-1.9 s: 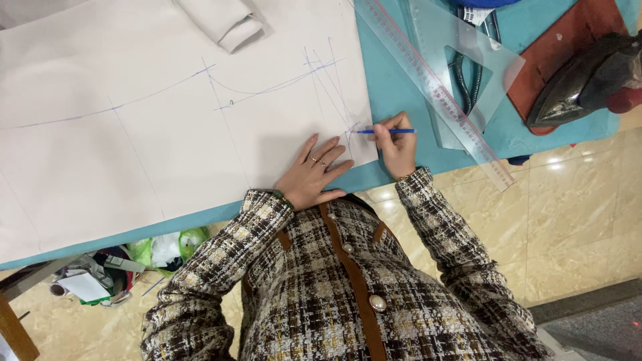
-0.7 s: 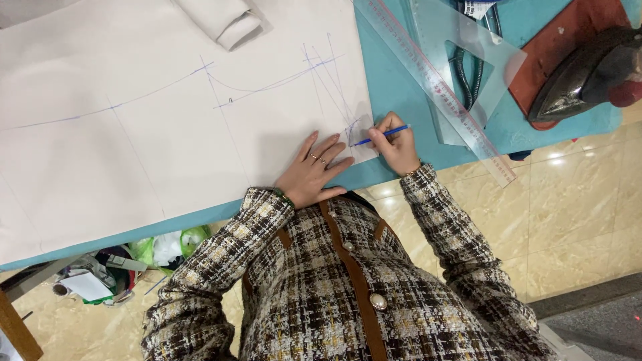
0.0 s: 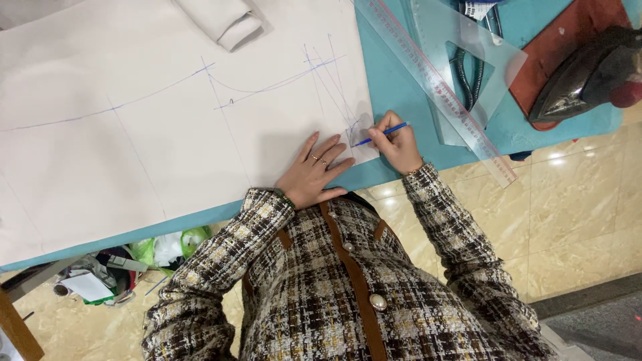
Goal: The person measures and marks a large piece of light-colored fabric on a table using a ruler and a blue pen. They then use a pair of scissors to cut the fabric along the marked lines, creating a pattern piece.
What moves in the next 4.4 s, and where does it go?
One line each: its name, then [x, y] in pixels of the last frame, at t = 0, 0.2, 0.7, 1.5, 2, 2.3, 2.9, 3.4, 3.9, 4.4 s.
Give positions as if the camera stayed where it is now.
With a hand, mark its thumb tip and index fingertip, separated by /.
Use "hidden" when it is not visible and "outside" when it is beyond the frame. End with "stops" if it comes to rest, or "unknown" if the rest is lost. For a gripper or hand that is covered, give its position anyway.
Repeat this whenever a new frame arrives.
blue pen: [381, 134] [383, 127] [390, 125] [405, 120] [394, 130] [287, 154] [230, 174] [384, 129] [454, 110] [452, 115]
long clear ruler with red markings: [436, 86] [436, 86] [436, 86] [436, 86] [436, 86] [436, 86] [436, 86] [436, 86] [405, 38] [405, 38]
left hand: [350, 192]/[353, 160] [350, 192]/[353, 161] [350, 193]/[353, 161] [350, 192]/[353, 159] [297, 177]/[284, 138] [142, 187]/[97, 168] [78, 187]/[28, 177] [55, 195]/[12, 182] [38, 133]/outside [80, 112]/[39, 79]
right hand: [368, 128]/[377, 133] [373, 122]/[379, 127] [382, 116]/[388, 122] [407, 110]/[405, 116] [391, 130]/[381, 119] [279, 160]/[273, 151] [222, 178]/[220, 171] [384, 126]/[383, 107] [431, 109]/[456, 96] [432, 113]/[451, 111]

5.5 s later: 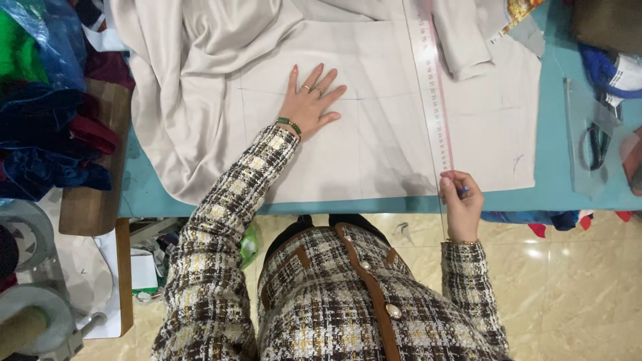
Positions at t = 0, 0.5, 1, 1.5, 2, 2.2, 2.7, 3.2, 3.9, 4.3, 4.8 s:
blue pen: [463, 190] [500, 161] [298, 195] [293, 128] [248, 97] [247, 99] [242, 101] [250, 197] [323, 210] [378, 205] [593, 165]
long clear ruler with red markings: [434, 100] [527, 88] [266, 139] [236, 210] [240, 218] [240, 220] [243, 221] [242, 222] [203, 193] [247, 143] [581, 103]
left hand: [340, 114]/[345, 86] [331, 100]/[332, 76] [260, 144]/[258, 127] [239, 216]/[228, 191] [241, 207]/[227, 183] [240, 207]/[226, 182] [241, 206]/[226, 182] [244, 207]/[234, 184] [213, 219]/[186, 203] [243, 145]/[242, 123] [491, 199]/[499, 180]
right hand: [446, 178]/[444, 176] [485, 143]/[483, 143] [294, 200]/[285, 190] [308, 101]/[292, 114] [266, 87]/[257, 85] [264, 88]/[255, 86] [258, 90]/[249, 87] [257, 195]/[254, 191] [320, 209]/[313, 209] [356, 208]/[354, 194] [558, 158]/[566, 150]

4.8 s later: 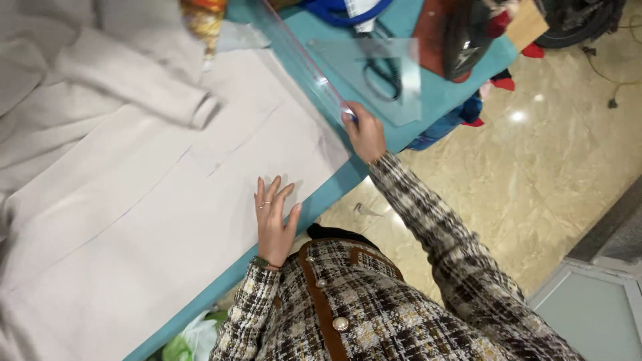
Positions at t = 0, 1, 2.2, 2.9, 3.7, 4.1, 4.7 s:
blue pen: [351, 115] [438, 30] [438, 30] [438, 30] hidden hidden hidden
long clear ruler with red markings: [306, 68] [330, 95] stops
large black tailor's scissors: [377, 58] [377, 58] [372, 68] [411, 72] [389, 223] [382, 214] [381, 209]
clear plastic set square: [376, 72] [375, 69] [353, 77] stops
left hand: [299, 205]/[291, 185] [335, 182]/[327, 159] [340, 189]/[336, 165] [336, 203]/[330, 179] [333, 205]/[339, 174] stops
right hand: [341, 118]/[342, 105] [383, 85]/[396, 57] [383, 92]/[385, 69] [424, 100]/[437, 84] [409, 238]/[386, 238] [398, 229]/[382, 212] [391, 226]/[381, 211]

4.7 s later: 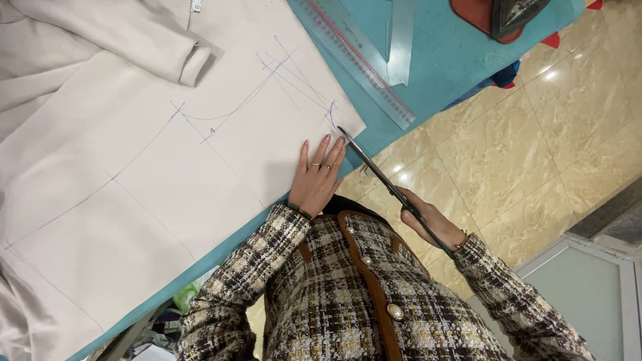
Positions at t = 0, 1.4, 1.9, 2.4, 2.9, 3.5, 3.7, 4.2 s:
large black tailor's scissors: [393, 189] [384, 191] [381, 190] [375, 194] [368, 192] [352, 190] [347, 191] [333, 191]
left hand: [343, 175]/[347, 146] [344, 176]/[346, 144] [347, 177]/[346, 144] [346, 179]/[334, 139] [343, 181]/[333, 138] [327, 172]/[322, 132] [324, 169]/[320, 130] [316, 165]/[314, 129]
right hand: [402, 209]/[392, 189] [392, 200]/[377, 205] [380, 203]/[373, 200] [378, 203]/[370, 212] [366, 204]/[363, 210] [349, 199]/[344, 213] [349, 199]/[337, 213] [333, 196]/[316, 211]

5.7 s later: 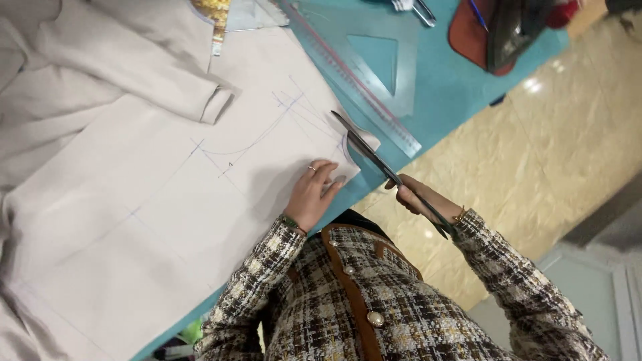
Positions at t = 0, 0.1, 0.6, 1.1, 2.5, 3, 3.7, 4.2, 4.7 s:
large black tailor's scissors: [391, 174] [390, 166] [389, 158] [383, 151] [368, 140] [388, 140] [423, 146] [406, 166] [383, 115]
left hand: [342, 186]/[338, 168] [343, 180]/[338, 166] [344, 177]/[338, 166] [344, 177]/[338, 165] [344, 176]/[338, 164] [341, 163]/[337, 147] [309, 52]/[314, 56] [300, 106]/[287, 78] [346, 166]/[319, 135]
right hand: [398, 184]/[389, 193] [396, 179]/[389, 181] [395, 172]/[393, 175] [386, 167]/[391, 170] [366, 150]/[374, 160] [396, 153]/[398, 163] [439, 164]/[421, 170] [420, 183]/[402, 174] [387, 127]/[374, 112]

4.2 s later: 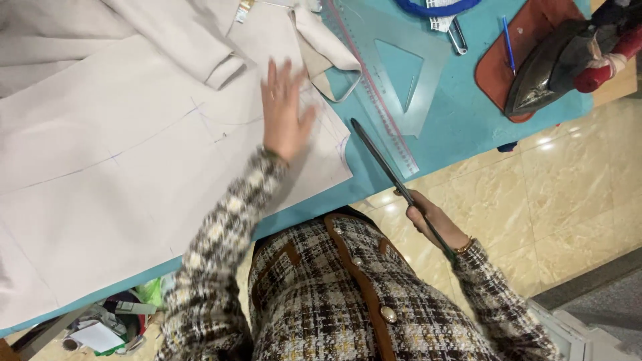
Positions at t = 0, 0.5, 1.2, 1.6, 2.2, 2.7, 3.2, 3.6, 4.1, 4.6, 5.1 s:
blue pen: [509, 44] [509, 44] [509, 44] [509, 44] [509, 44] [509, 44] [509, 44] [509, 44] [509, 44] [488, 39] [466, 33]
large black tailor's scissors: [399, 187] [390, 130] [374, 45] [362, 43] [433, 60] [420, 95] [393, 141] [396, 153] [389, 81] [389, 72] [389, 72]
left hand: [312, 97]/[306, 66] [341, 170]/[322, 131] [372, 129]/[337, 98] [372, 126]/[337, 96] [366, 129]/[329, 100] [306, 188]/[272, 159] [276, 204]/[248, 170] [280, 201]/[253, 168] [304, 195]/[276, 160] [321, 187]/[291, 155] [285, 198]/[249, 167]
right hand: [408, 207]/[393, 193] [390, 142]/[383, 124] [400, 47]/[368, 43] [391, 46]/[358, 41] [465, 70]/[428, 57] [412, 128]/[428, 94] [388, 173]/[404, 142] [404, 180]/[404, 151] [391, 116]/[411, 75] [502, 34]/[506, 24] [460, 41]/[460, 39]

